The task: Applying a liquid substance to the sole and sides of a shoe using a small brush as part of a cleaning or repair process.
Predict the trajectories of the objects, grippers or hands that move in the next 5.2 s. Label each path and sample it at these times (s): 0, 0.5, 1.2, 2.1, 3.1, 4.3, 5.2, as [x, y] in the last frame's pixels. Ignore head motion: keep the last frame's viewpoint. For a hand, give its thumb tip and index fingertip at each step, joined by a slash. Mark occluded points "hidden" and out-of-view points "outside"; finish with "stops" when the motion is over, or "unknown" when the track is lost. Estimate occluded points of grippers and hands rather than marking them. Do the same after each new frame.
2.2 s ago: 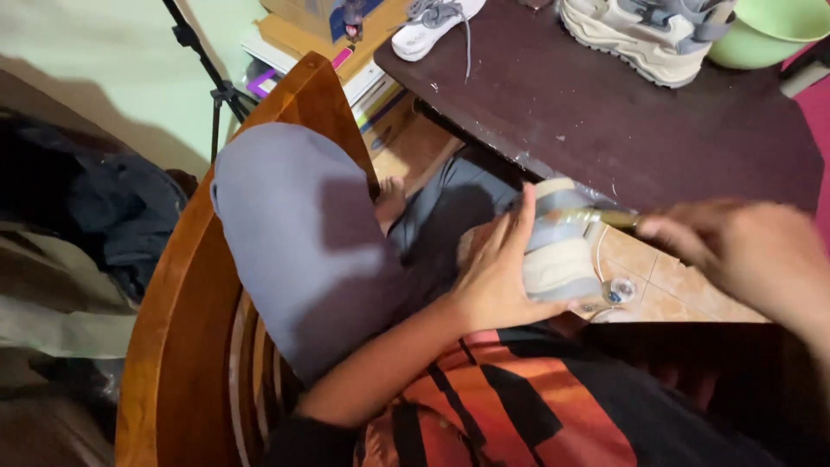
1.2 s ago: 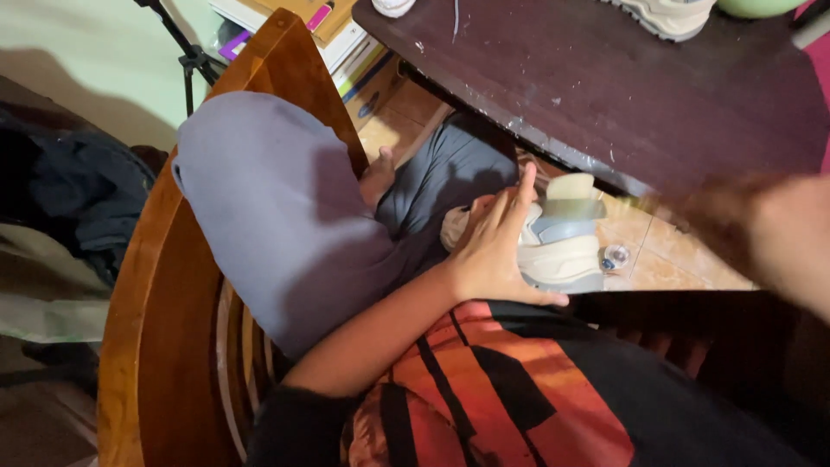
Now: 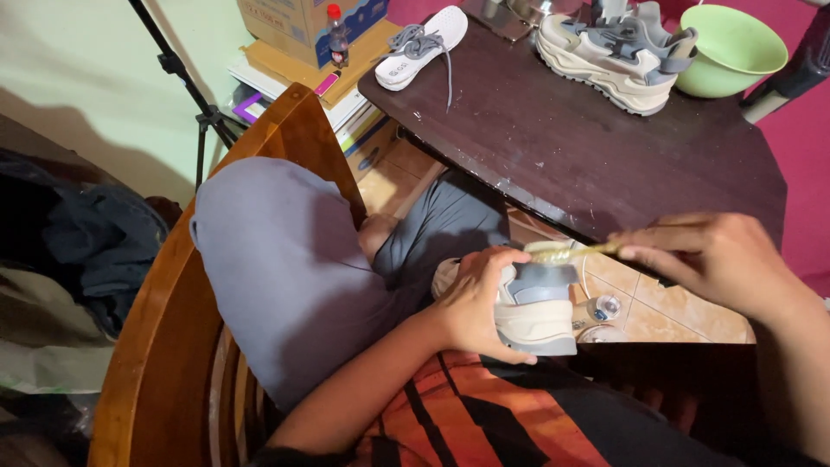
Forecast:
cream and gray sneaker: [532, 304] [522, 306] [495, 290] [469, 253] [489, 272] [501, 281] [499, 266]
yellow toothbrush: [586, 250] [592, 243] [555, 250] [542, 216] [542, 256] [560, 238] [554, 263]
left hand: [527, 362]/[524, 260] [520, 362]/[506, 253] [484, 344]/[487, 254] [476, 300]/[469, 229] [489, 337]/[488, 236] [501, 335]/[498, 235] [496, 327]/[483, 225]
right hand: [630, 265]/[615, 248] [633, 262]/[620, 239] [585, 265]/[568, 247] [571, 235]/[562, 221] [560, 253]/[546, 244] [599, 251]/[582, 237] [584, 285]/[567, 269]

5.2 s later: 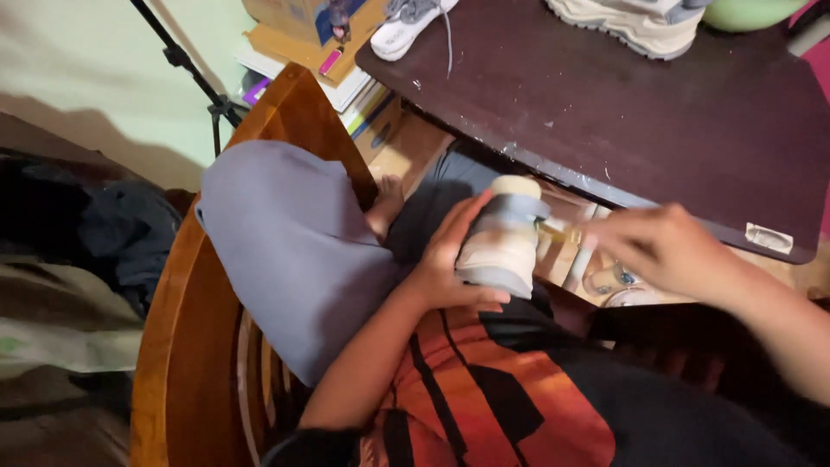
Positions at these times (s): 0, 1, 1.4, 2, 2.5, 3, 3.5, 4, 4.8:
cream and gray sneaker: [502, 240] [490, 229] [491, 237] [491, 231] [487, 227] [481, 226] [478, 221] [478, 225] [481, 231]
yellow toothbrush: [560, 233] [553, 215] [554, 232] [555, 204] [553, 203] [534, 234] [521, 234] [525, 234] [585, 240]
left hand: [502, 302]/[484, 199] [497, 284]/[462, 189] [498, 288]/[465, 190] [500, 289]/[462, 191] [498, 283]/[453, 191] [491, 282]/[442, 185] [484, 277]/[434, 176] [483, 283]/[437, 178] [483, 292]/[440, 177]
right hand: [592, 255]/[574, 239] [581, 238]/[561, 228] [589, 238]/[572, 228] [586, 225]/[571, 216] [571, 224]/[559, 224] [550, 241]/[537, 237] [538, 248]/[523, 247] [547, 236]/[533, 230] [593, 234]/[581, 220]

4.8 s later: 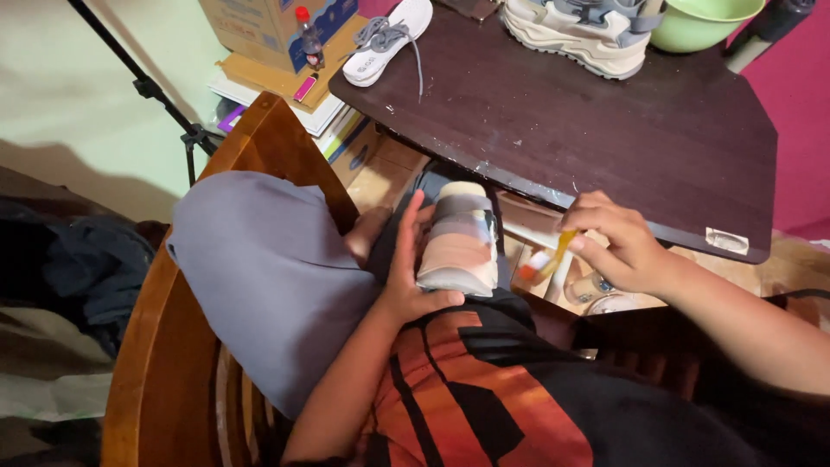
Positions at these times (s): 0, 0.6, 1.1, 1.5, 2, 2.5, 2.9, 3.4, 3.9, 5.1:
cream and gray sneaker: [459, 243] [455, 243] [447, 241] [447, 244] [451, 244] [458, 259] [474, 265] [487, 253] [512, 228] [528, 271]
yellow toothbrush: [560, 246] [573, 208] [519, 238] [509, 253] [514, 244] [553, 235] [529, 270] [527, 240] [563, 221] [577, 208]
left hand: [464, 303]/[415, 191] [463, 299]/[406, 193] [459, 300]/[402, 195] [460, 302]/[400, 196] [462, 305]/[404, 197] [469, 322]/[425, 217] [479, 328]/[430, 218] [494, 317]/[449, 206] [522, 288]/[456, 178] [546, 331]/[507, 210]
right hand: [567, 241]/[555, 227] [589, 214]/[566, 211] [544, 234]/[529, 227] [537, 253]/[519, 249] [546, 246]/[522, 239] [591, 235]/[576, 225] [578, 255]/[558, 243] [578, 236]/[559, 227] [597, 228]/[579, 223] [643, 228]/[617, 214]

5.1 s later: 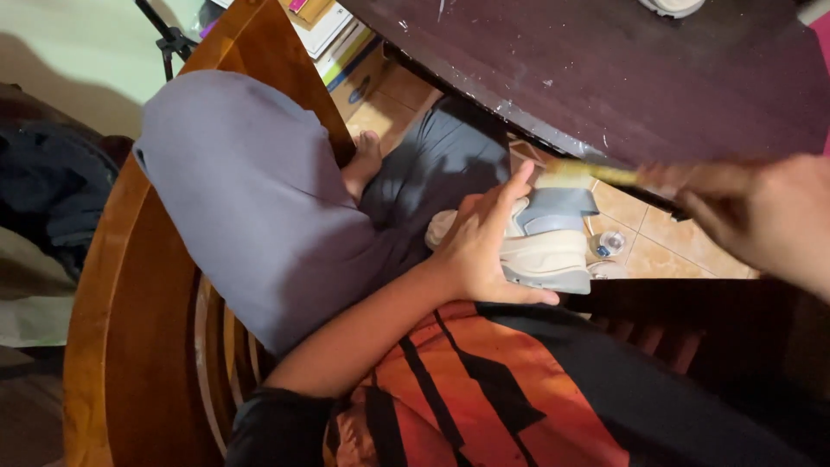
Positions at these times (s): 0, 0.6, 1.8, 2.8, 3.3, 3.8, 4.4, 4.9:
cream and gray sneaker: [541, 240] [520, 249] [521, 259] [520, 261] [526, 270] [528, 261] [527, 253] [526, 244]
yellow toothbrush: [604, 173] [615, 193] [630, 226] [627, 191] [642, 288] [685, 275] [593, 168] [577, 194]
left hand: [551, 306]/[527, 168] [519, 315]/[531, 209] [515, 334]/[525, 224] [512, 330]/[525, 224] [518, 333]/[531, 236] [519, 329]/[526, 232] [520, 319]/[526, 218] [517, 312]/[524, 188]
right hand: [676, 203]/[649, 184] [674, 204]/[642, 187] [560, 220]/[624, 234] [556, 215]/[611, 227] [570, 233]/[622, 250] [595, 231]/[658, 241] [587, 191]/[602, 205] [611, 191]/[627, 205]

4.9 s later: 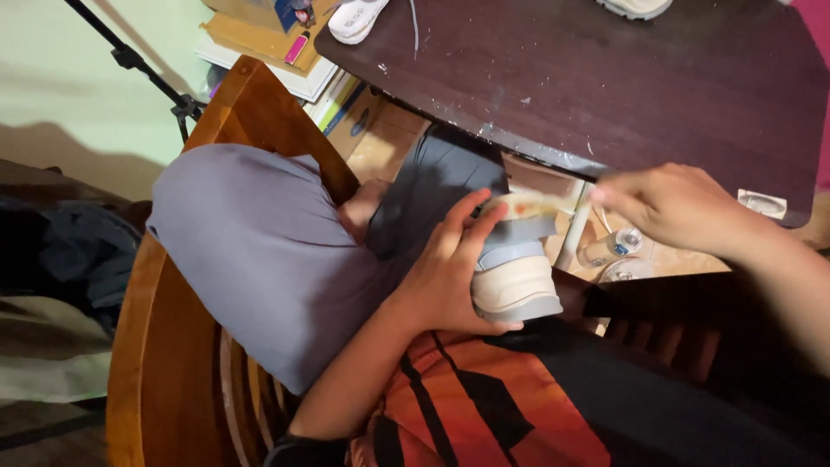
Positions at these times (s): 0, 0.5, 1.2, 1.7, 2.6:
cream and gray sneaker: [514, 262] [509, 258] [513, 270] [514, 275] [534, 277]
yellow toothbrush: [564, 204] [572, 190] [556, 203] [565, 206] [561, 226]
left hand: [515, 329]/[503, 209] [511, 325]/[492, 223] [510, 334]/[504, 234] [517, 338]/[503, 240] [534, 334]/[525, 244]
right hand: [595, 198]/[616, 208] [603, 184]/[628, 209] [583, 198]/[594, 207] [623, 215]/[610, 180] [596, 233]/[577, 214]

